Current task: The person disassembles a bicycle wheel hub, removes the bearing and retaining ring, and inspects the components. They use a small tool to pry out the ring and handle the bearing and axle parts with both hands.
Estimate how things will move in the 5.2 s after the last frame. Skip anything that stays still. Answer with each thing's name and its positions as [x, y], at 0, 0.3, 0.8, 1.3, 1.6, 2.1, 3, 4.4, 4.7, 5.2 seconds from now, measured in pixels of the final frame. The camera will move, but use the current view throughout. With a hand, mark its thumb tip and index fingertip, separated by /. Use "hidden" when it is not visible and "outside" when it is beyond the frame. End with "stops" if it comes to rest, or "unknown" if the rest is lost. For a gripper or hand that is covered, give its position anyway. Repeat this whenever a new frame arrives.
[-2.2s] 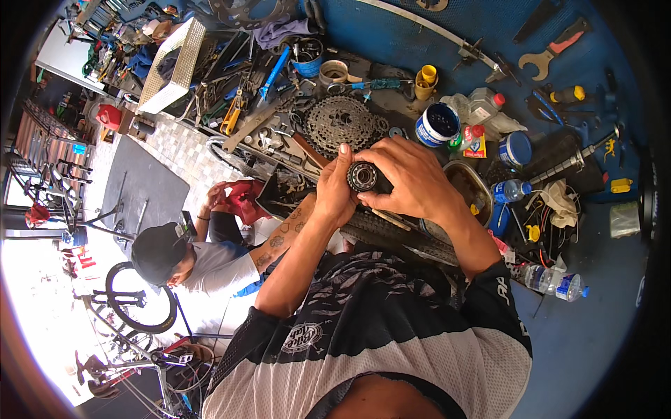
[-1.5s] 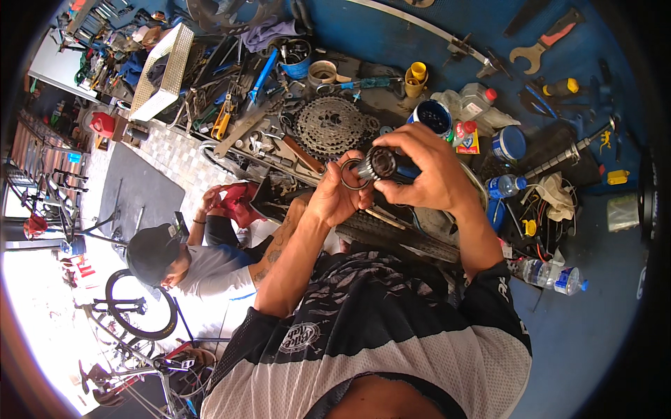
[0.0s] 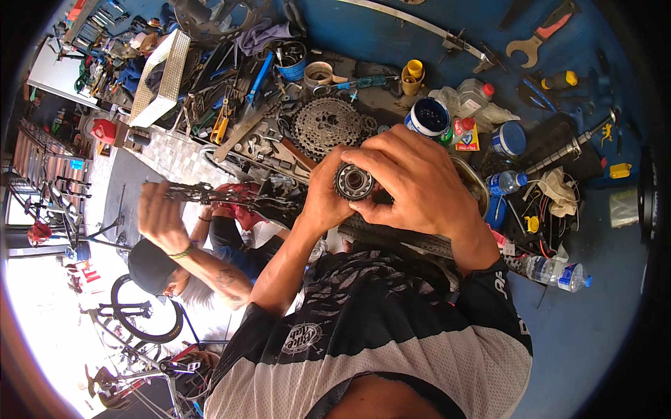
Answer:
splined freehub body with bearing: [354, 181] [349, 186] [346, 183] [345, 182] [346, 179] [348, 181] [349, 182] [345, 174] [343, 171] [339, 173]
left hand: [376, 188]/[364, 159] [373, 190]/[361, 167] [361, 187]/[352, 159] [358, 184]/[347, 158] [361, 183]/[347, 159] [359, 186]/[349, 168] [360, 182]/[352, 167] [357, 174]/[352, 158] [355, 172]/[352, 155] [357, 171]/[348, 165]
right hand: [367, 200]/[350, 154] [357, 208]/[344, 149] [353, 211]/[339, 155] [351, 208]/[337, 153] [355, 204]/[341, 155] [353, 209]/[340, 162] [359, 201]/[343, 166] [355, 200]/[343, 141] [357, 197]/[340, 143] [350, 198]/[335, 151]

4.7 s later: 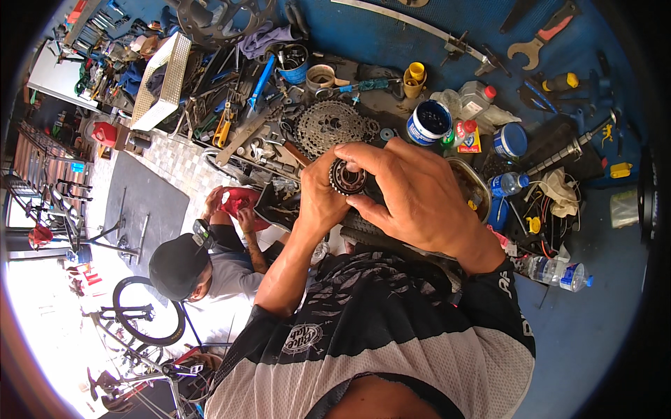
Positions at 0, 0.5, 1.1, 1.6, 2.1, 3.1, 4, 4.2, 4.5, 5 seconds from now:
splined freehub body with bearing: [348, 176] [344, 177] [346, 175] [319, 195] [324, 215] [332, 212] [334, 219] [337, 224] [336, 220] [334, 210]
teal-handled pliers: hidden hidden hidden hidden [424, 211] [424, 217] [453, 174] [446, 173] [421, 197] [419, 180]
left hand: [359, 176]/[356, 159] [361, 175]/[352, 169] [364, 182]/[357, 160] [339, 199]/[331, 200] [345, 217]/[334, 211] [356, 217]/[345, 208] [356, 228]/[346, 220] [360, 235]/[346, 228] [361, 227]/[345, 218] [360, 234]/[350, 210]
right hand: [362, 201]/[346, 149] [355, 203]/[342, 156] [356, 194]/[340, 161] [425, 143]/[429, 118] [420, 219]/[432, 211] [423, 222]/[432, 218] [472, 179]/[470, 200] [480, 179]/[467, 200] [452, 205]/[444, 218] [459, 183]/[438, 213]

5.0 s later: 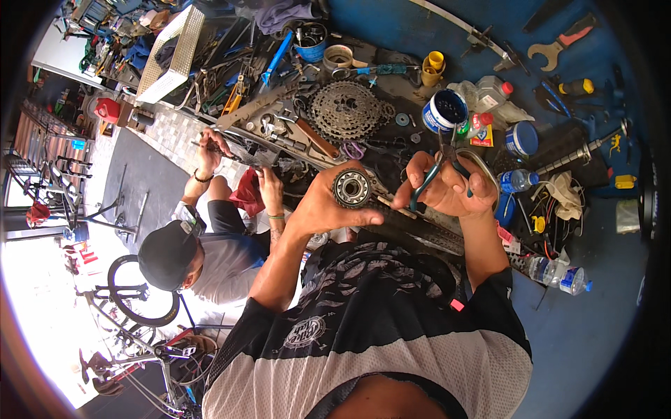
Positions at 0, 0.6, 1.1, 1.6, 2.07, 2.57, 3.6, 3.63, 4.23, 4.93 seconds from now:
splined freehub body with bearing: [351, 189] [347, 190] [349, 197] [347, 207] [348, 202] [357, 186] [358, 185] [358, 184] [347, 176] [343, 178]
teal-handled pliers: [445, 162] [416, 172] [387, 182] [378, 194] [385, 186] [390, 177] [384, 168] [385, 165] [404, 129] [404, 135]
left hand: [377, 215]/[367, 190] [361, 202]/[357, 184] [363, 208]/[364, 185] [360, 221]/[366, 202] [362, 217]/[364, 202] [380, 207]/[367, 183] [381, 200]/[373, 169] [382, 200]/[373, 169] [384, 199]/[361, 172] [382, 197]/[360, 173]
right hand: [484, 168]/[460, 197] [406, 191]/[404, 157] [387, 195]/[398, 169] [381, 208]/[388, 179] [379, 204]/[388, 175] [379, 188]/[388, 168] [378, 178]/[377, 157] [381, 177]/[380, 156] [391, 153]/[389, 132] [387, 159]/[387, 139]

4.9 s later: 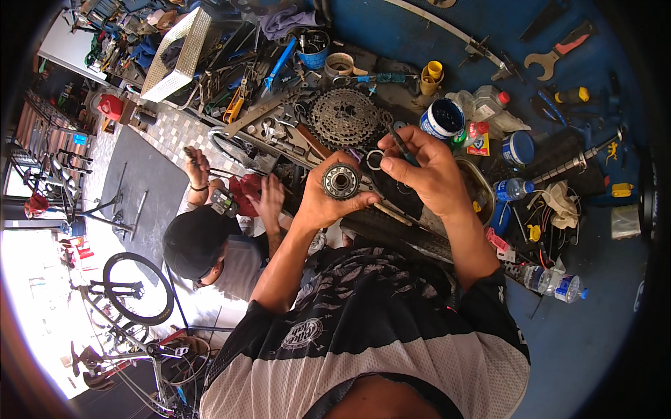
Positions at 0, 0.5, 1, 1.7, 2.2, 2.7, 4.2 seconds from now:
splined freehub body with bearing: [340, 181] [340, 181] [338, 167] [334, 163] [334, 163] [332, 172] [321, 172]
small metal retaining ring: [375, 159] [377, 159] [378, 155] [371, 153] [373, 154] [376, 155] [365, 173]
teal-handled pliers: [399, 141] [400, 146] [404, 140] [401, 136] [402, 137] [405, 137] [397, 164]
left hand: [377, 201]/[357, 177] [373, 192]/[355, 176] [371, 175]/[357, 181] [366, 168]/[357, 176] [362, 169]/[356, 174] [359, 186]/[347, 189] [356, 175]/[354, 171]
right hand: [383, 164]/[383, 145] [383, 163]/[381, 146] [386, 156]/[382, 142] [380, 154]/[374, 138] [382, 153]/[374, 138] [386, 155]/[380, 137] [376, 178]/[374, 165]

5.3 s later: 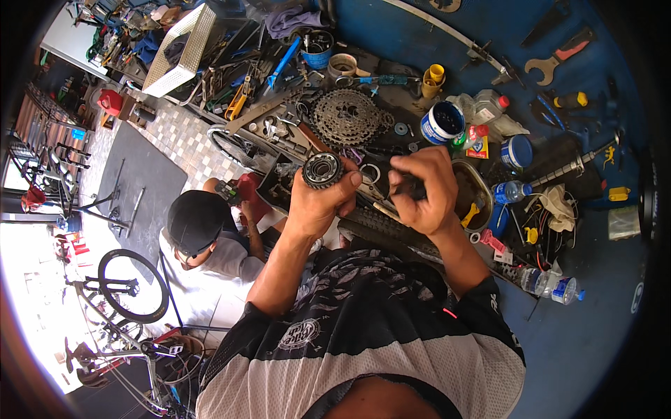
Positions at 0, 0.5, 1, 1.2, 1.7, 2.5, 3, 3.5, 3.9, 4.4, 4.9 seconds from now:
splined freehub body with bearing: [322, 171] [323, 170] [331, 179] [335, 183] [344, 190] [344, 196] [346, 199] [339, 194] [335, 186] stops
small metal retaining ring: [369, 174] [367, 173] [375, 176] [380, 176] [376, 177] [394, 176] [392, 171] [377, 181] [379, 186] [373, 189] [389, 170]
teal-handled pliers: [407, 185] [397, 184] [400, 177] [420, 180] hidden hidden hidden hidden hidden hidden hidden
left hand: [356, 174]/[354, 172] [356, 174]/[355, 171] [363, 185]/[360, 180] [371, 186]/[363, 179] [373, 195]/[365, 181] [382, 194]/[370, 172] [376, 187]/[368, 172] [371, 185]/[362, 169] [374, 187]/[364, 173] stops
right hand: [395, 183]/[393, 161] [395, 186]/[402, 176] [391, 180]/[393, 164] [395, 178]/[395, 158] [391, 185]/[390, 169] [410, 179]/[411, 161] [416, 175]/[414, 159] [409, 181]/[406, 167] [408, 182]/[406, 170] [405, 182]/[403, 172] [395, 168]/[391, 152]

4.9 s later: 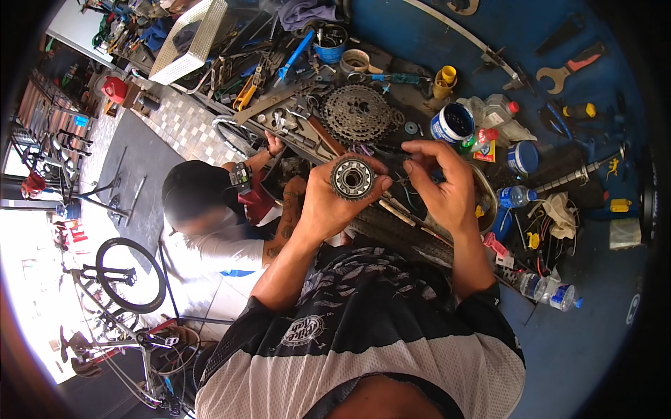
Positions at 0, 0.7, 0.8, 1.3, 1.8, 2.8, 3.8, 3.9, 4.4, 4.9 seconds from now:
splined freehub body with bearing: [352, 179] [347, 180] [349, 182] [358, 185] [360, 182] [339, 191] [340, 200] [348, 202] [379, 221] [373, 225]
teal-handled pliers: hidden hidden hidden [418, 185] [456, 149] [480, 124] hidden hidden hidden hidden
purple-handled scissors: [361, 150] [361, 150] [361, 150] [361, 150] [361, 150] [361, 150] [367, 168] [372, 172] [411, 162] [403, 150]
left hand: [387, 184]/[381, 170] [377, 183]/[370, 171] [379, 184]/[372, 173] [389, 194]/[372, 183] [392, 191]/[371, 179] [370, 196]/[350, 192] [365, 204]/[350, 199] [371, 208]/[355, 202] [398, 229]/[384, 221] [390, 234]/[381, 220]
right hand: [409, 166]/[406, 150] [411, 167]/[414, 162] [411, 178]/[411, 170] [411, 185]/[411, 179] [443, 149]/[431, 145] [471, 128]/[472, 113] [377, 182]/[382, 176] [381, 186]/[389, 180] [418, 149]/[423, 151] [393, 161]/[397, 156]

